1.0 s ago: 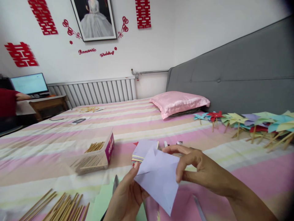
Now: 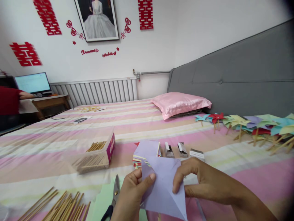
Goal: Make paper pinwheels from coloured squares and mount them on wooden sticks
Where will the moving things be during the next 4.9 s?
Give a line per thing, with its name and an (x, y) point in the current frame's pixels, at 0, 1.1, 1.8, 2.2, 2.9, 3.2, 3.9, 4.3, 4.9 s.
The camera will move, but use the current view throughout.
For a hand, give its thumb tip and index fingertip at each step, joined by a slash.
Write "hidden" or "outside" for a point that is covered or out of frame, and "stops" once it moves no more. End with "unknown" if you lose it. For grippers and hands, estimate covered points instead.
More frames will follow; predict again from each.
lavender paper square folded into a pinwheel: (164, 185) (167, 186) (168, 187) (168, 188) (169, 188) (170, 188) (167, 183) stops
left hand: (158, 171)/(162, 167) (165, 179)/(167, 178) (166, 175)/(171, 175) (167, 176)/(173, 179) (175, 187)/(174, 176) (174, 185)/(171, 177) (167, 177)/(165, 170) (169, 175)/(172, 174) (174, 181)/(169, 175)
right hand: (178, 197)/(173, 196) (174, 187)/(179, 186) (178, 187)/(180, 189) (178, 185)/(178, 187) (178, 184)/(178, 186) (178, 183)/(177, 185) (170, 174)/(169, 175) (173, 174)/(172, 178) (173, 176)/(173, 182)

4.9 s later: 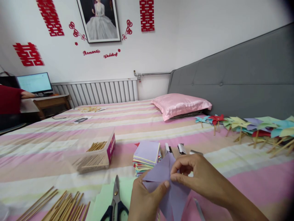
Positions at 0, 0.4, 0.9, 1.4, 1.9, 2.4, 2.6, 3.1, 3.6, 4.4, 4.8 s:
lavender paper square folded into a pinwheel: (169, 184) (167, 183) (165, 181) (167, 182) (168, 184) (158, 178) (153, 175) (152, 175) (153, 175) (153, 172) (153, 172)
left hand: (174, 181)/(169, 175) (168, 177)/(165, 170) (167, 175)/(163, 169) (166, 176)/(168, 175) (172, 184)/(173, 184) (157, 172)/(158, 174) (149, 169)/(151, 168) (151, 171)/(154, 167) (154, 169)/(153, 171) (154, 169)/(155, 170) (157, 169)/(156, 170)
right hand: (173, 176)/(173, 182) (172, 178)/(166, 169) (171, 176)/(162, 159) (174, 178)/(163, 162) (175, 179)/(161, 162) (171, 172)/(167, 150) (177, 162)/(173, 160) (166, 193)/(162, 193) (160, 180)/(165, 183) (158, 168)/(165, 174) (159, 169)/(165, 174)

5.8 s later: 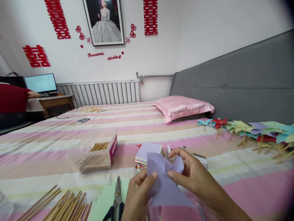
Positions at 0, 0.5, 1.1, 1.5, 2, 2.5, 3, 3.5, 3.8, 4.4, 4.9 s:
lavender paper square folded into a pinwheel: (164, 178) (167, 190) (163, 183) (150, 177) (150, 175) (149, 171) (150, 169) (152, 169) (152, 169) (152, 171) (157, 173)
left hand: (159, 171)/(162, 175) (169, 184)/(168, 188) (165, 178)/(165, 177) (150, 170)/(149, 170) (150, 170)/(147, 162) (151, 169)/(150, 167) (154, 169)/(152, 171) (156, 169)/(156, 174) (156, 169)/(156, 171) (154, 168)/(154, 168) (159, 170)/(160, 172)
right hand: (167, 172)/(170, 160) (170, 186)/(166, 163) (167, 177)/(166, 148) (169, 175)/(168, 176) (160, 197)/(154, 193) (154, 181)/(159, 182) (157, 172)/(162, 178) (157, 171)/(164, 178) (158, 172)/(165, 179) (157, 173)/(167, 173) (160, 168)/(165, 153)

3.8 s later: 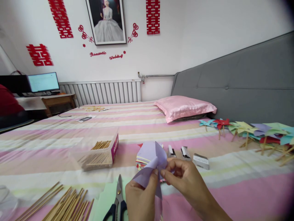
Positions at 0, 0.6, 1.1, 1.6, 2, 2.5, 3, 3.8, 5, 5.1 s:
lavender paper square folded into a pinwheel: (154, 168) (154, 169) (159, 172) (165, 181) (167, 192) (164, 187) (160, 180) (148, 171) (152, 167) (152, 167)
left hand: (158, 168)/(158, 170) (156, 167)/(155, 167) (161, 169)/(162, 171) (163, 174)/(165, 178) (166, 190)/(164, 196) (164, 188)/(161, 191) (161, 178)/(159, 185) (146, 167)/(145, 168) (156, 168)/(155, 174) (157, 168)/(155, 173)
right hand: (160, 171)/(167, 178) (159, 172)/(169, 172) (163, 167)/(167, 152) (168, 179)/(166, 157) (173, 193)/(164, 167) (169, 187)/(164, 158) (167, 171)/(167, 154) (162, 196)/(150, 187) (156, 174)/(163, 180) (157, 173)/(164, 179)

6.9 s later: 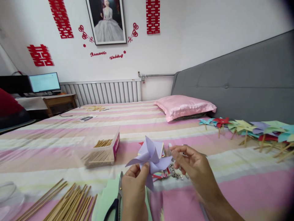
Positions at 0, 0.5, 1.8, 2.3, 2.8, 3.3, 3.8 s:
lavender paper square folded into a pinwheel: (150, 163) (153, 176) hidden hidden outside (188, 199) outside
left hand: (151, 162)/(150, 163) (151, 178)/(153, 183) unknown
right hand: (173, 151)/(173, 155) (196, 163)/(196, 161) (210, 213)/(210, 201) (213, 212)/(212, 201) (214, 208)/(212, 200) (193, 177)/(192, 171) (184, 171)/(183, 171)

